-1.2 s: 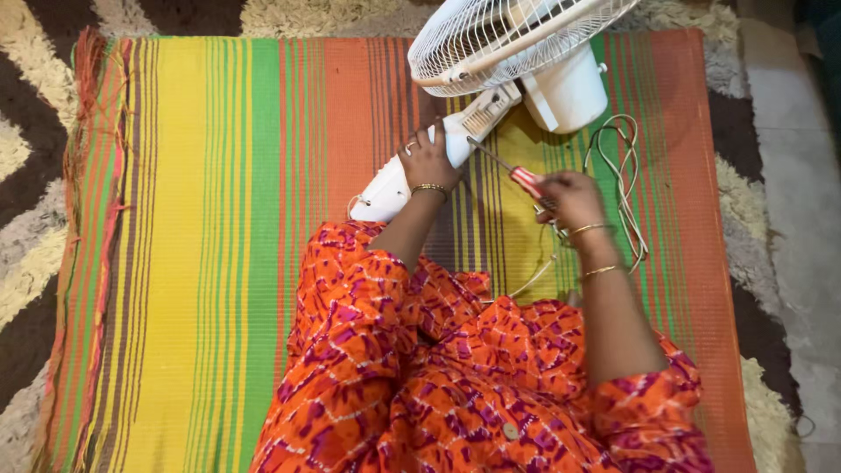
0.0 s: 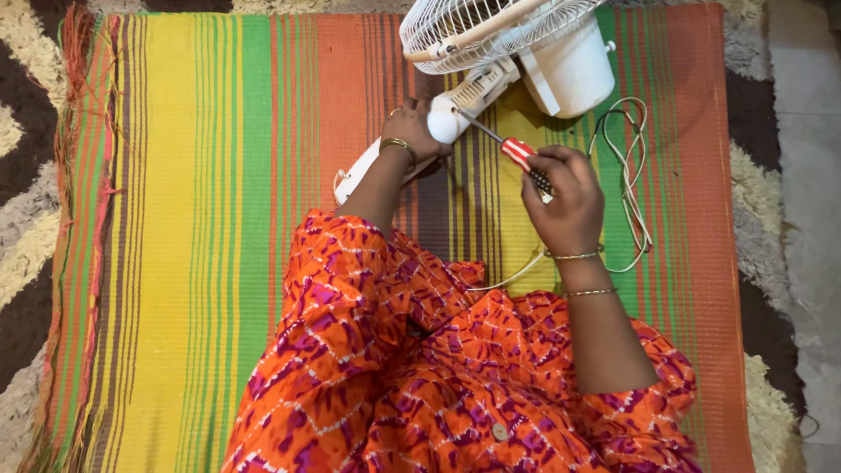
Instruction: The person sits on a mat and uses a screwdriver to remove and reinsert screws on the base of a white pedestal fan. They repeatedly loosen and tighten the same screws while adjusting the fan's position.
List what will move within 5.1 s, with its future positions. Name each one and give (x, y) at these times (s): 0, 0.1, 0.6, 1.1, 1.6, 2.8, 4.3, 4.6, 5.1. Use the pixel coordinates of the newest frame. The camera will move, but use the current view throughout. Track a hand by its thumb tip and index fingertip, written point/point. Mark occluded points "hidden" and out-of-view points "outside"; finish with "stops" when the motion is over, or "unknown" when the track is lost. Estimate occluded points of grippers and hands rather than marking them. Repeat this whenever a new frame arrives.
screwdriver with stars-and-stripes handle: (510, 147) (507, 148) (496, 148) (501, 141) (497, 148) (493, 151) (504, 154) (518, 143) (509, 139)
right hand: (526, 176)/(535, 161) (521, 179)/(527, 163) (503, 181)/(500, 167) (515, 160)/(515, 143) (511, 170)/(516, 151) (509, 178)/(509, 151) (527, 191)/(530, 160) (540, 180)/(550, 149) (525, 173)/(534, 145)

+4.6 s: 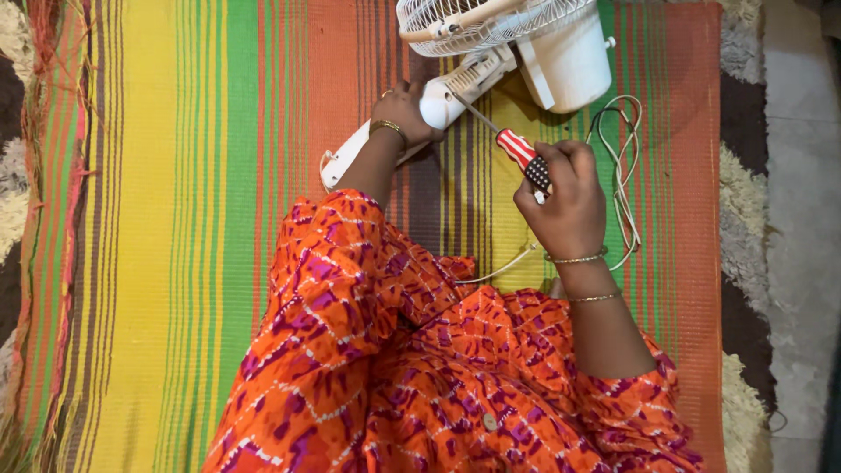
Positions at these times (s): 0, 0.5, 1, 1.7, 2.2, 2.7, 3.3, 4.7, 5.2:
screwdriver with stars-and-stripes handle: (506, 138) (495, 134) (486, 130) (480, 131) (467, 139) (486, 138) (490, 152) (554, 166) (482, 161)
white pedestal fan: (502, 41) (504, 43) (505, 39) (504, 37) (503, 32) (498, 36) (500, 36) (487, 35) (489, 29)
right hand: (527, 180)/(539, 147) (511, 171)/(522, 142) (497, 164)/(508, 136) (490, 156)/(511, 140) (470, 169)/(483, 145) (497, 154)/(506, 137) (513, 158)/(507, 154) (556, 195)/(569, 179) (489, 190)/(507, 170)

